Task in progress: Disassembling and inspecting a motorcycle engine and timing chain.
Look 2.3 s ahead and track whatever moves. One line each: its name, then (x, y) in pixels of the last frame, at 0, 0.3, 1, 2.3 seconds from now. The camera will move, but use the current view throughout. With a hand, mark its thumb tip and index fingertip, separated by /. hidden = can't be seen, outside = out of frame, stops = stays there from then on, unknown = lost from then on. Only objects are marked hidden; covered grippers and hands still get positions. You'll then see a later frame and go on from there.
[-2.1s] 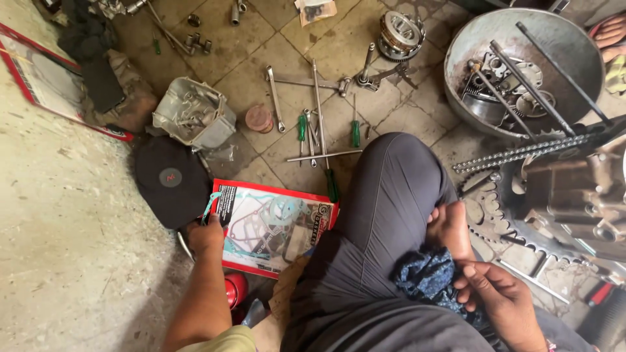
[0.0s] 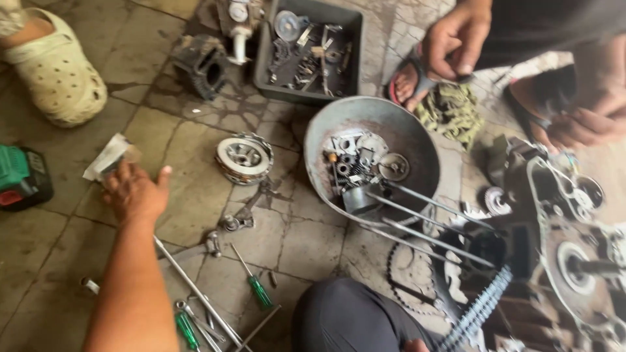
small plastic parts packet with white label and yellow back: (111, 158) (143, 192) outside outside
left hand: (171, 169)/(136, 163) (168, 216)/(137, 204) outside outside

